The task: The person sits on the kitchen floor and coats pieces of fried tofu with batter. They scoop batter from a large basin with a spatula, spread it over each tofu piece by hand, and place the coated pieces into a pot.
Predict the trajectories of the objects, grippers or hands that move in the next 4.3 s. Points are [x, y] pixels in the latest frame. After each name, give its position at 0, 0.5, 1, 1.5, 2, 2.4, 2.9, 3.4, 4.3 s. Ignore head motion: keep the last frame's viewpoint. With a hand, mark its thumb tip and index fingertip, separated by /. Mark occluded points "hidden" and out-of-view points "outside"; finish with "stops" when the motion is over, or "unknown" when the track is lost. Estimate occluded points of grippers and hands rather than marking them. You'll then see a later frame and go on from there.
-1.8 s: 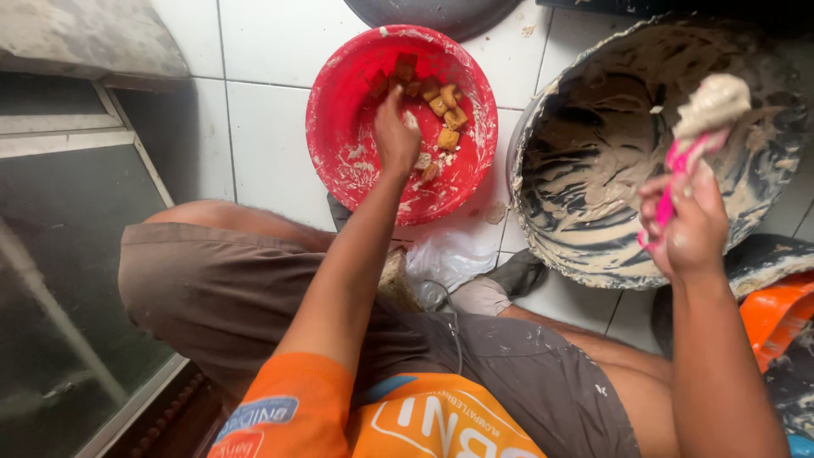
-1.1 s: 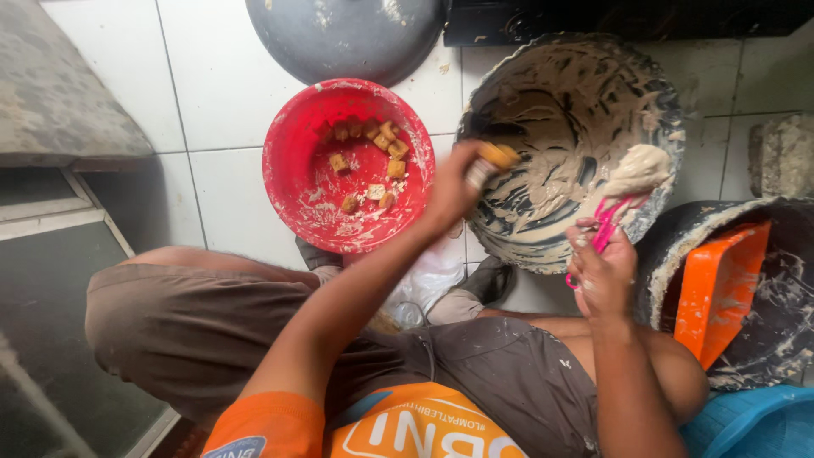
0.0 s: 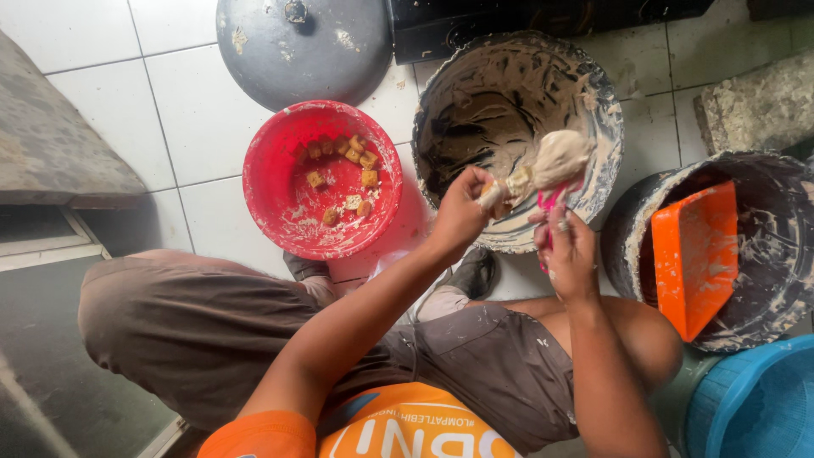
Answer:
pink spatula: [555, 191] [545, 180] [551, 191] [588, 178] [591, 174] [571, 155] [521, 139] [502, 140] [469, 100]
fried tofu piece: [504, 191] [505, 175] [501, 168] [442, 139] hidden hidden hidden hidden hidden
fried tofu piece: hidden hidden hidden hidden hidden hidden hidden [382, 98] [422, 117]
left hand: [502, 186]/[495, 186] [514, 190]/[496, 129] [511, 191]/[499, 132] [460, 136]/[433, 116] [364, 100]/[338, 79] [321, 157]/[311, 131] [320, 135]/[314, 117] [383, 107]/[375, 89] [426, 120]/[420, 117]
right hand: [555, 209]/[534, 222] [555, 209]/[549, 206] [557, 214]/[575, 208] [601, 194]/[569, 208] [601, 192]/[575, 205] [582, 170]/[558, 188] [517, 152]/[515, 149] [495, 155]/[495, 148] [462, 120]/[462, 125]

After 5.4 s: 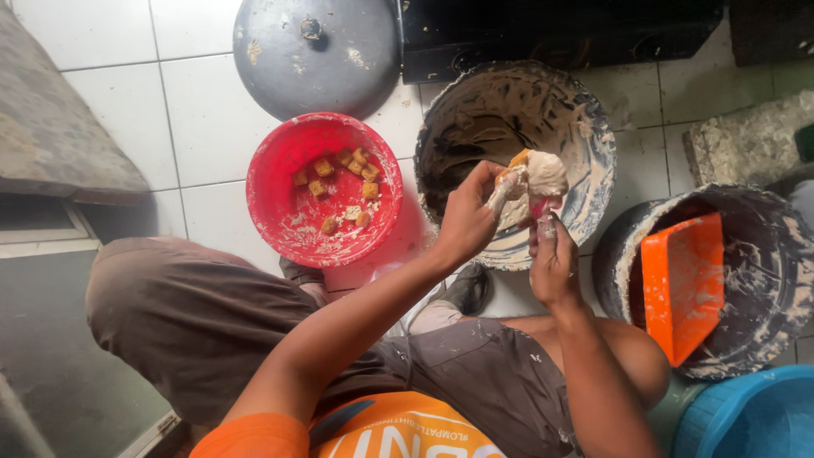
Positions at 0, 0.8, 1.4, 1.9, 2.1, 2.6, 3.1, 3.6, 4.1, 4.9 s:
pink spatula: [543, 197] [540, 202] [531, 184] [555, 182] [559, 180] [524, 194] [508, 186] [454, 218] [475, 171] [544, 186]
large black batter basin: [515, 165] [515, 165] [515, 165] [515, 165] [515, 165] [515, 165] [528, 161] [518, 147] [513, 162] [513, 162]
fried tofu piece: [519, 165] [487, 166] [480, 157] hidden hidden hidden hidden hidden hidden hidden
left hand: [513, 180]/[509, 182] [499, 188]/[494, 156] [480, 179]/[477, 129] outside [422, 57]/[395, 22] [422, 189]/[410, 168] [427, 188]/[415, 163] [420, 184]/[409, 171] [359, 188]/[354, 177] [367, 200]/[364, 163]
right hand: [545, 222]/[523, 228] [551, 223]/[563, 216] [532, 219]/[513, 220] [563, 206]/[532, 215] [566, 202]/[533, 209] [529, 212]/[536, 203] [500, 188]/[504, 198] [432, 191]/[434, 199] [476, 203]/[473, 197] [530, 215]/[528, 209]

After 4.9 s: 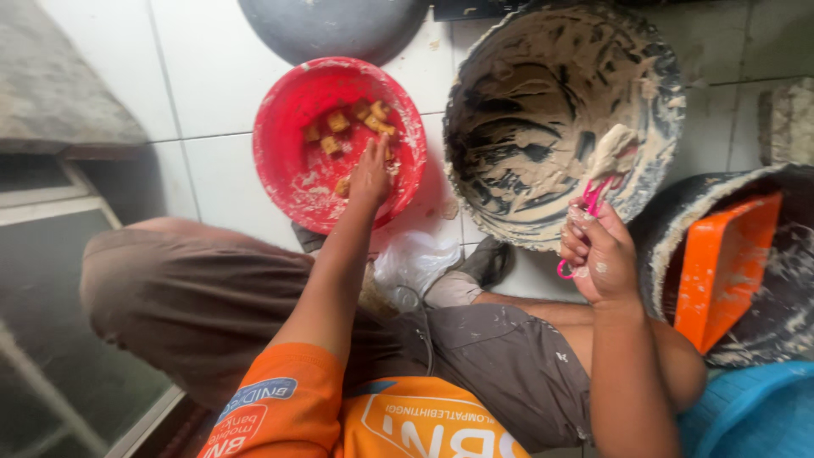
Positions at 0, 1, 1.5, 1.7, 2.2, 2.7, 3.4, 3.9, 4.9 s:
pink spatula: [600, 181] [594, 170] [606, 191] [630, 193] [631, 190] [593, 199] [610, 200] [614, 222] [639, 164]
fried tofu piece: hidden hidden hidden [557, 205] [551, 207] [549, 160] [578, 175] [555, 179] hidden
left hand: [388, 169]/[385, 126] [388, 160]/[388, 144] [551, 249]/[545, 243] [558, 258]/[549, 215] [550, 235]/[556, 214] [549, 180]/[546, 170] [561, 228]/[542, 138] [568, 223]/[580, 170] outside
right hand: [578, 213]/[577, 204] [566, 209]/[567, 198] [572, 239]/[564, 216] [584, 233]/[576, 215] [593, 224]/[580, 217] [598, 230]/[566, 233] [607, 227]/[611, 214] [609, 235]/[633, 233] [629, 204]/[609, 198]

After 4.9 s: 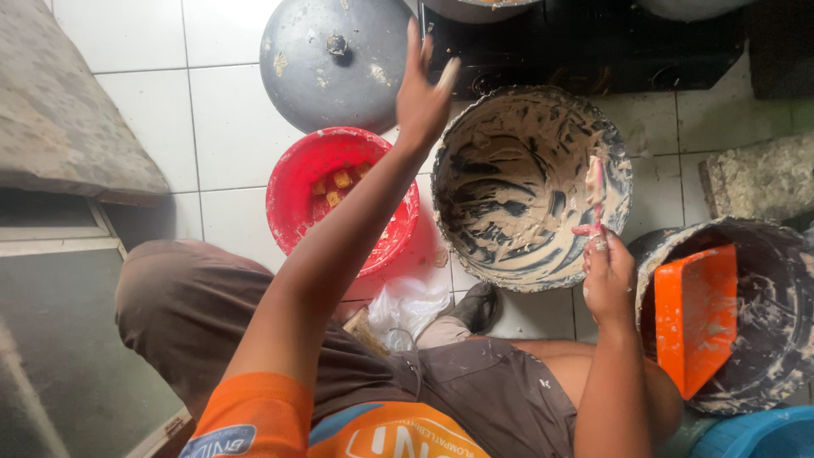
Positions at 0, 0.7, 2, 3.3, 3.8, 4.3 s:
pink spatula: [595, 204] [537, 214] [509, 182] [586, 242] [580, 243] [557, 249]
fried tofu piece: [342, 179] [342, 179] [342, 179] [533, 255] [522, 269] [536, 228]
left hand: [455, 65]/[406, 22] [437, 203]/[428, 175] [365, 208]/[356, 186] [529, 259]/[531, 248] [524, 277]/[532, 269] [536, 255]/[534, 226]
right hand: [592, 237]/[575, 233] [530, 233]/[536, 236] [515, 202]/[502, 192] [551, 265]/[556, 256] [550, 273]/[550, 267] [557, 274]/[539, 270]

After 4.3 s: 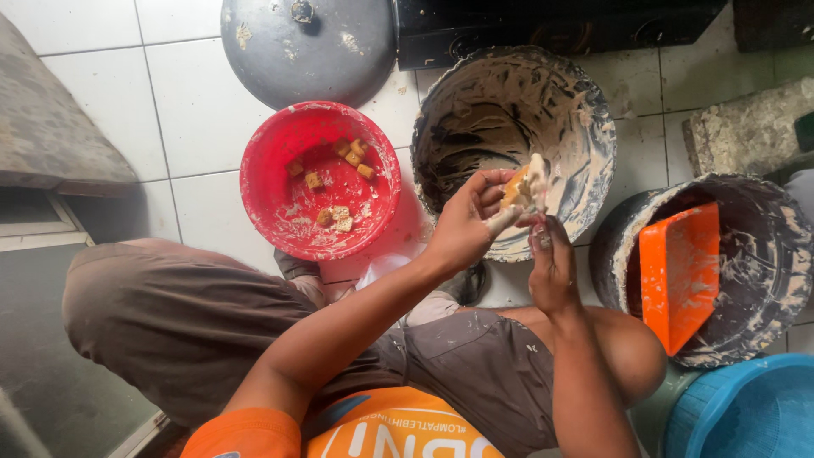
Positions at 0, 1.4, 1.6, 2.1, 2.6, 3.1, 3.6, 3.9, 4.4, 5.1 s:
pink spatula: [538, 204] [559, 200] [589, 192] [593, 189] [572, 168] [533, 161] [513, 141] [458, 131] [473, 93] [541, 186]
fried tofu piece: [518, 188] [478, 178] [444, 173] hidden hidden hidden hidden hidden hidden hidden
fried tofu piece: [352, 158] [352, 158] [352, 158] [352, 155] [351, 153] [350, 151] [419, 127] [422, 131] [421, 136] [504, 227]
left hand: [516, 209]/[513, 181] [492, 190]/[480, 170] [459, 168]/[459, 157] [396, 30]/[382, 5] [358, 144]/[345, 110] [343, 133]/[343, 121] [414, 103]/[413, 86] [418, 105]/[414, 89] [412, 119]/[410, 101] [487, 203]/[497, 218]
right hand: [539, 229]/[520, 227] [558, 234]/[533, 225] [584, 223]/[555, 216] [597, 210]/[562, 215] [579, 185]/[547, 193] [525, 165]/[520, 160] [502, 139]/[500, 139] [460, 110]/[464, 110] [475, 97]/[462, 112] [514, 225]/[520, 217]

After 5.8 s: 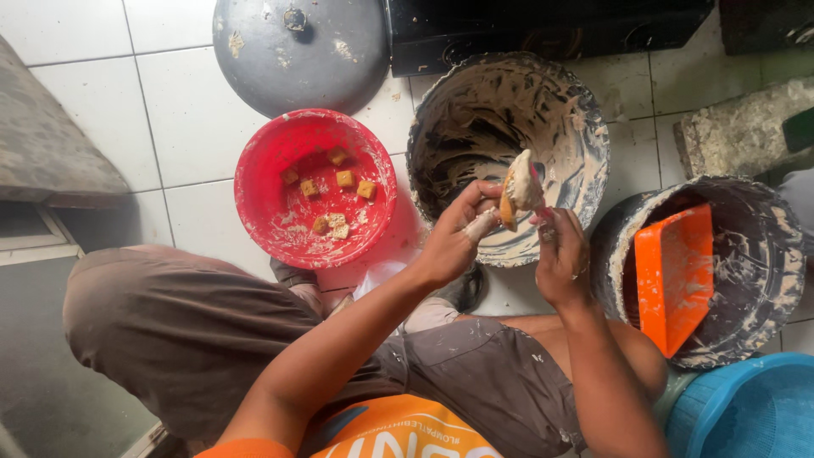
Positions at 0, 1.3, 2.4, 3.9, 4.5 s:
pink spatula: [533, 193] [570, 182] [510, 170] [484, 169] [495, 144]
fried tofu piece: [510, 204] [456, 171] hidden hidden hidden
left hand: [503, 210]/[509, 193] [469, 180]/[458, 154] [413, 186]/[402, 164] [407, 194]/[401, 159] [410, 186]/[400, 158]
right hand: [544, 219]/[535, 218] [581, 208]/[554, 221] [516, 185]/[522, 181] [474, 172]/[470, 172] [488, 142]/[486, 144]

